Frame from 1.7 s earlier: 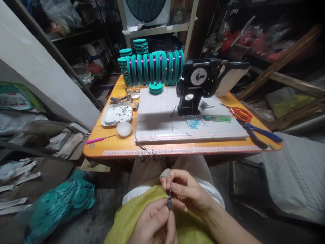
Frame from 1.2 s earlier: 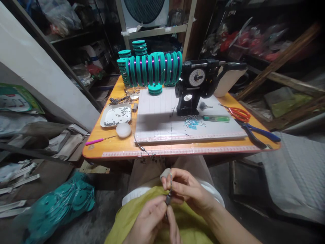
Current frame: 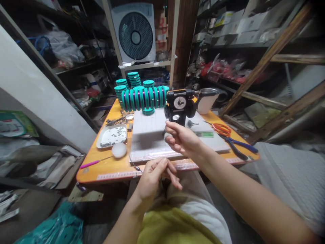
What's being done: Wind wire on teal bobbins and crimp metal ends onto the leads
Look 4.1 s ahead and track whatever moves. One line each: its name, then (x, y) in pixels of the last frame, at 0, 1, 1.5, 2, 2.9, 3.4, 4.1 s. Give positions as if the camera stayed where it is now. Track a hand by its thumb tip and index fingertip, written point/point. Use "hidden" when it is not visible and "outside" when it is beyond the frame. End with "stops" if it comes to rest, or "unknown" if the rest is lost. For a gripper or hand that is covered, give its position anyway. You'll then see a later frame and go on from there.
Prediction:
wire lead with dark sinker and beads: hidden (163, 200) (166, 192) (158, 184) hidden hidden hidden
wire lead with dark sinker and beads: (163, 133) (163, 133) (163, 133) hidden hidden (161, 135) (171, 138)
left hand: (169, 159)/(175, 173) (164, 183)/(176, 193) (166, 184)/(176, 199) (159, 181)/(166, 177) (158, 191)/(159, 202) (160, 180)/(160, 173) (177, 140)/(178, 139)
right hand: (165, 120)/(174, 132) (163, 154)/(159, 159) (165, 179)/(167, 184) (160, 125)/(159, 112) (156, 118)/(158, 110) (166, 115)/(165, 123) (169, 113)/(170, 125)

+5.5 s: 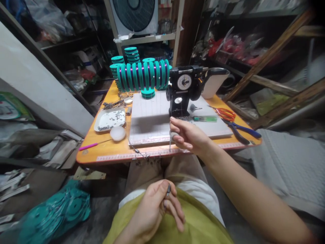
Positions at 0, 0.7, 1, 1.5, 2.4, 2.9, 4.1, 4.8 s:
wire lead with dark sinker and beads: (169, 190) (169, 189) (173, 138) (170, 140) (165, 179) (163, 179) (160, 184) (162, 173)
left hand: (167, 178)/(175, 195) (166, 176)/(177, 188) (169, 137)/(173, 129) (174, 135)/(177, 146) (169, 158)/(174, 167) (166, 169)/(172, 181) (159, 171)/(171, 187) (163, 167)/(171, 180)
right hand: (170, 117)/(177, 131) (171, 116)/(169, 129) (169, 119)/(162, 127) (172, 108)/(182, 123) (175, 102)/(188, 118) (172, 104)/(184, 119) (177, 103)/(188, 119) (178, 104)/(189, 119)

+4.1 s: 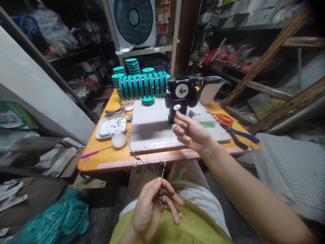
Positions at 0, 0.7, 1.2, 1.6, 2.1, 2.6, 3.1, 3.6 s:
wire lead with dark sinker and beads: (161, 191) (163, 181) (161, 180) (164, 180) (165, 180) (173, 157) (170, 154) (172, 175)
left hand: (160, 178)/(173, 194) (164, 174)/(172, 188) (161, 169)/(174, 169) (166, 170)/(174, 181) (163, 166)/(176, 171) (164, 159)/(165, 147) (175, 137)/(181, 149) (175, 161)/(181, 172)

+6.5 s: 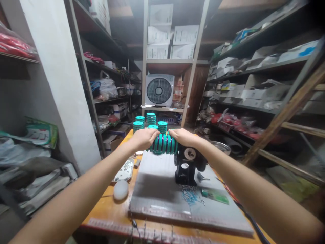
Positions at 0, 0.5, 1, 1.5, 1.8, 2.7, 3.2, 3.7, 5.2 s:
left hand: (158, 132)/(160, 135) (161, 126)/(158, 129) (164, 130)/(159, 136) (164, 131)/(158, 139) (165, 132)/(159, 134) (164, 124)/(165, 135) (161, 120)/(166, 133) unknown
right hand: (167, 131)/(171, 139) (163, 132)/(168, 141) (164, 128)/(168, 137) (162, 130)/(168, 135) (165, 130)/(170, 140) (169, 136)/(168, 135) (164, 146)/(161, 147) (147, 140)/(144, 141) (145, 142)/(144, 144)

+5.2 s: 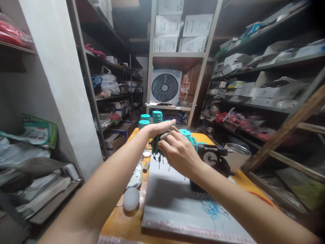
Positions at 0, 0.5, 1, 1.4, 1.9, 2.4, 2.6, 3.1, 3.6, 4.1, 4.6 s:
row of teal bobbins on a spindle: (170, 142) (172, 145) (171, 144) (175, 144) (173, 145) (173, 144) (173, 145) (173, 145) (175, 145) stops
left hand: (179, 121)/(182, 136) (178, 120)/(181, 135) (178, 121)/(181, 135) (179, 119)/(181, 134) (179, 121)/(181, 135) (179, 121)/(182, 135) (179, 121)/(181, 135) (176, 119)/(178, 129) (172, 156)/(170, 133) (169, 153)/(171, 137) (170, 154)/(170, 136)
right hand: (161, 145)/(160, 148) (179, 151)/(179, 147) (162, 146)/(159, 145) (201, 144)/(196, 142) (194, 152)/(192, 153) (190, 156)/(186, 157) (185, 155)/(183, 158) (192, 134)/(189, 139) (187, 130)/(191, 141) (216, 196)/(213, 197) (210, 208)/(208, 210)

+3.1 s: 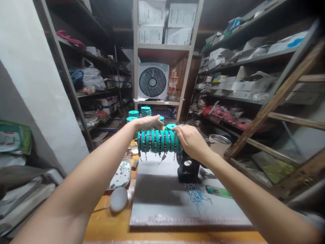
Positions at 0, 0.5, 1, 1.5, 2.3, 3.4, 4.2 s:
left hand: (161, 114)/(164, 125) (156, 153)/(155, 129) (155, 150)/(156, 134) (155, 151)/(155, 132) (155, 148)/(152, 135) (149, 151)/(151, 135) (148, 151)/(150, 135)
right hand: (176, 129)/(174, 134) (172, 126)/(176, 136) (198, 187)/(195, 188) (194, 197)/(193, 200) (156, 136)/(155, 135) (155, 140)/(153, 145) (157, 152)/(147, 144)

